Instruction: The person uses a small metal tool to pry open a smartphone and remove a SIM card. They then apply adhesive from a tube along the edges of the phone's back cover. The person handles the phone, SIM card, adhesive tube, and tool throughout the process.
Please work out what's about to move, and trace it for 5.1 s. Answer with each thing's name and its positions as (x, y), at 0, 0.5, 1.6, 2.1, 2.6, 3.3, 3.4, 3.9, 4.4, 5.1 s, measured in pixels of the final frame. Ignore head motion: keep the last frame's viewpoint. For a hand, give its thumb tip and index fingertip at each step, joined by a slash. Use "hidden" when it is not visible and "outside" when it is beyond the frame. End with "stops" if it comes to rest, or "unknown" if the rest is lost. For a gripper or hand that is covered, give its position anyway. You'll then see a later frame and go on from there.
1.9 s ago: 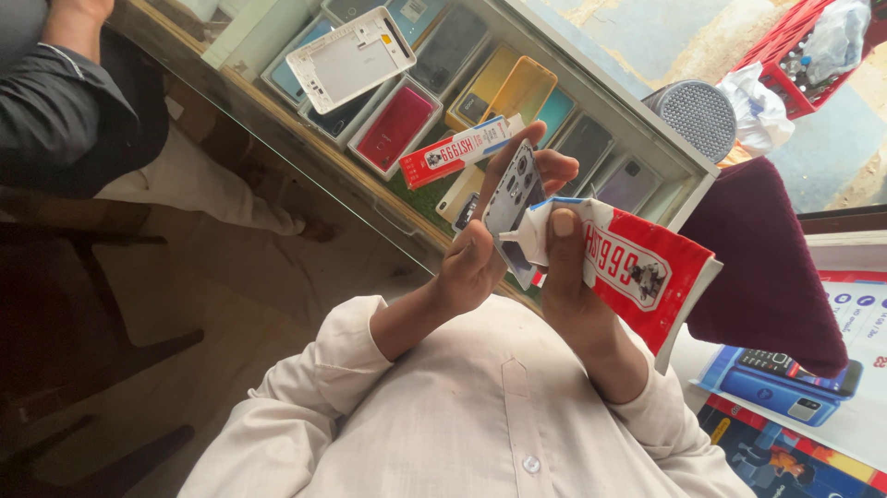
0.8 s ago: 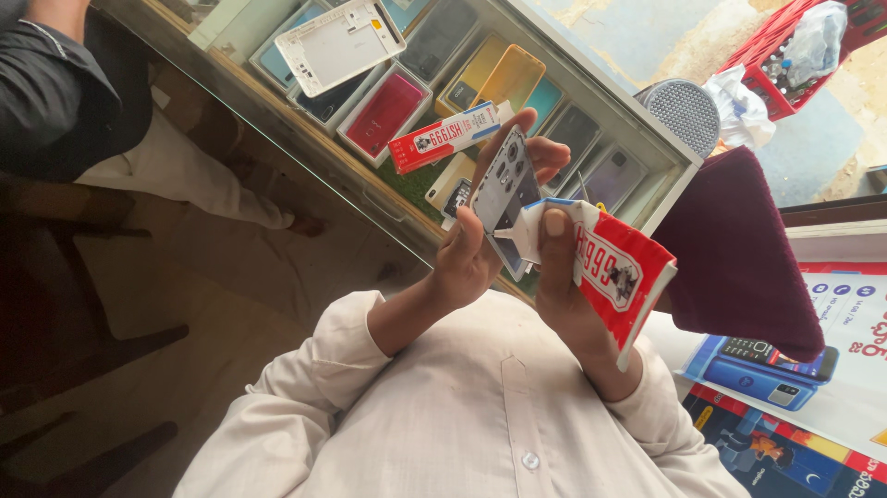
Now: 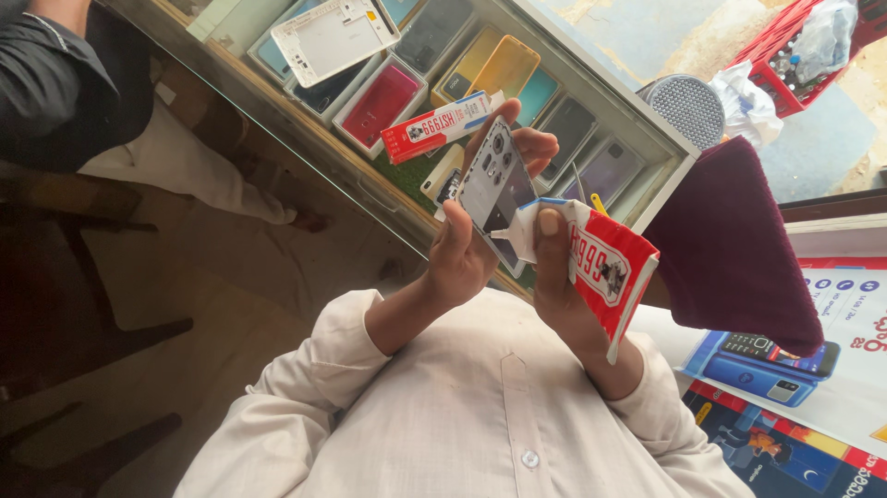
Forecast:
grey phone back cover: (496, 194) (505, 196) (473, 198) (453, 198) (437, 198) (429, 189) (426, 188) (422, 176) (439, 163) (453, 150)
red and white adhesive tube: (583, 257) (589, 261) (573, 260) (562, 256) (556, 254) (549, 250) (544, 254) (560, 253) (569, 228) (565, 230)
left hand: (444, 205)/(505, 113) (455, 208)/(510, 119) (413, 218)/(461, 115) (385, 225)/(429, 116) (364, 229)/(407, 117) (350, 216)/(388, 115) (346, 213)/(385, 114) (341, 195)/(383, 105) (364, 173)/(407, 91) (385, 165)/(425, 78)
right hand: (540, 222)/(539, 225) (553, 229)/(544, 227) (533, 233)/(527, 230) (522, 231)/(515, 233) (517, 230)/(508, 228) (514, 223)/(509, 224) (503, 223)/(506, 230) (506, 231)/(516, 225) (525, 205)/(520, 209) (530, 209)/(525, 212)

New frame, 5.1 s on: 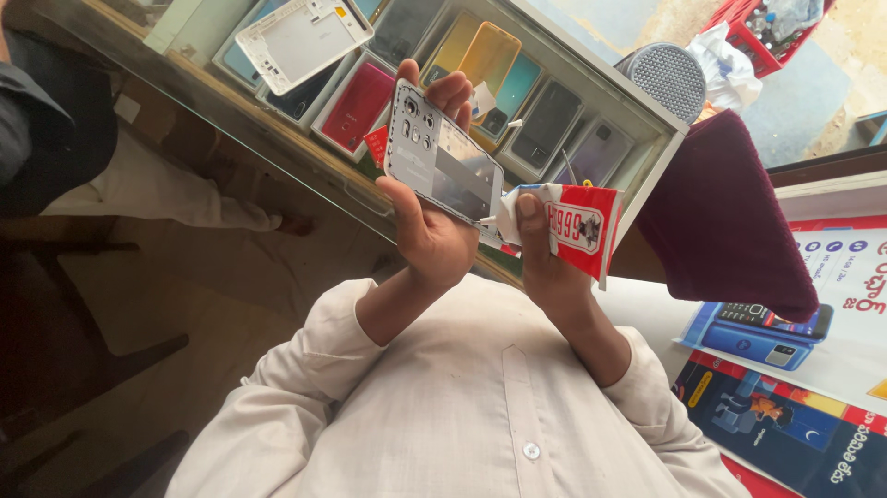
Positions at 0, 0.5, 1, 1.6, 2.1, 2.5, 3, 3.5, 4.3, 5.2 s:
grey phone back cover: (443, 156) (441, 149) (439, 145) (428, 142) (425, 142) (427, 140) (433, 139) (452, 156) (501, 201) (446, 188)
red and white adhesive tube: (563, 224) (564, 223) (563, 223) (560, 222) (555, 222) (554, 219) (553, 214) (666, 201) (640, 191) (598, 241)
left hand: (375, 180)/(408, 81) (370, 176)/(404, 73) (363, 172)/(404, 70) (353, 175)/(389, 72) (350, 175)/(387, 73) (352, 173)/(388, 69) (357, 161)/(399, 62) (366, 126)/(442, 74) (455, 164)/(526, 125) (369, 152)/(433, 110)
right hand: (526, 206)/(520, 208) (527, 206)/(522, 206) (529, 204)/(523, 208) (528, 203)/(521, 206) (528, 206)/(521, 210) (529, 201)/(523, 210) (539, 195)/(529, 212) (640, 182)/(577, 191) (585, 175)/(563, 189) (555, 225)/(540, 234)

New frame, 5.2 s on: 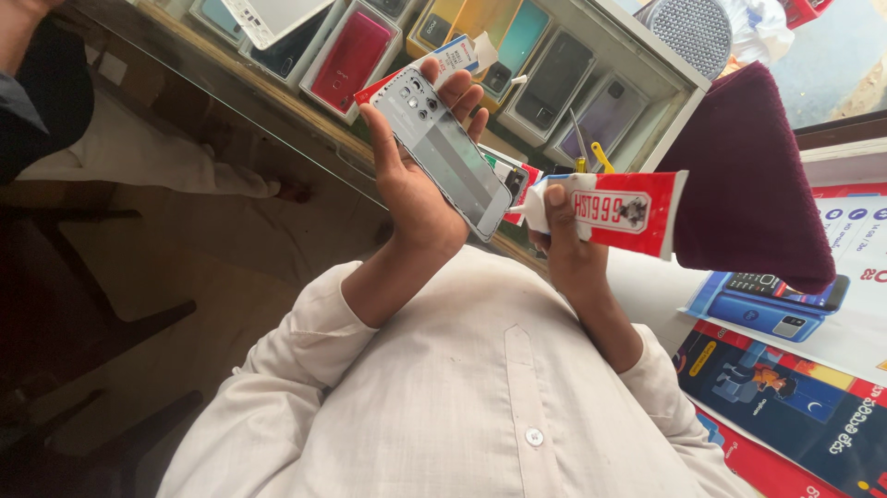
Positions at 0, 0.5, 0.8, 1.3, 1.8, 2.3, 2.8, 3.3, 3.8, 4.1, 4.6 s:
grey phone back cover: (442, 152) (450, 151) (481, 159) (492, 164) (493, 165) (492, 164) (496, 165) stops
red and white adhesive tube: (604, 209) (588, 214) (653, 191) (599, 159) (585, 161) (580, 162) (583, 157) (585, 154) (572, 174) (566, 178) (589, 147)
left hand: (358, 112)/(428, 64) (371, 111)/(442, 63) (415, 112)/(492, 74) (437, 122)/(512, 76) (441, 123)/(515, 76) (443, 127)/(515, 75) (447, 128)/(520, 77) (450, 129)/(522, 76) (452, 135)/(522, 79) (459, 137)/(524, 83) (460, 129)/(528, 78)
right hand: (559, 192)/(543, 201) (546, 196)/(535, 204) (595, 162)/(560, 183) (558, 132)/(541, 148) (550, 135)/(532, 149) (548, 136)/(533, 149) (555, 132)/(540, 140) (560, 131)/(544, 135) (547, 126)/(540, 151) (538, 137)/(542, 162) (561, 131)/(546, 126)

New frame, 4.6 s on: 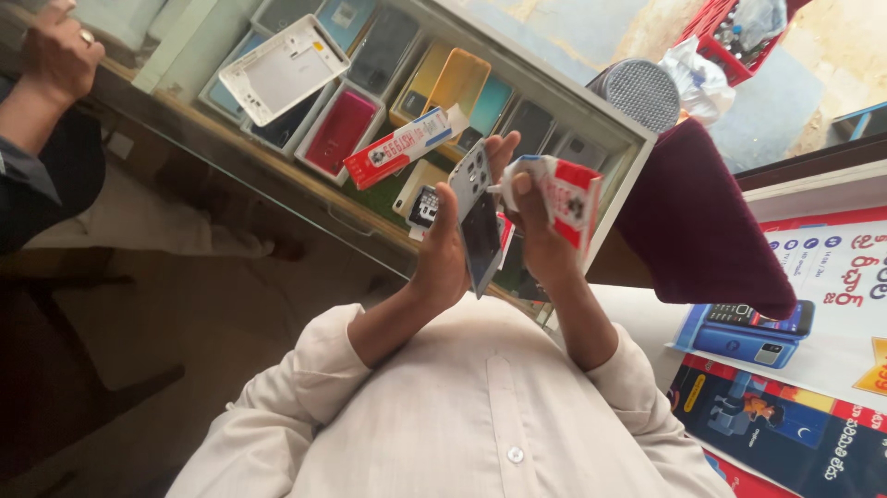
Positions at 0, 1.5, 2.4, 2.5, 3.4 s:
red and white adhesive tube: (554, 195) (631, 205) (622, 200) (617, 206) (617, 223)
left hand: (435, 185)/(493, 139) (431, 181)/(495, 142) (432, 176)/(497, 142) (435, 179)/(497, 141) (418, 173)/(488, 134)
right hand: (528, 182)/(516, 179) (574, 178)/(548, 169) (563, 182)/(530, 175) (556, 187)/(524, 178) (546, 197)/(524, 189)

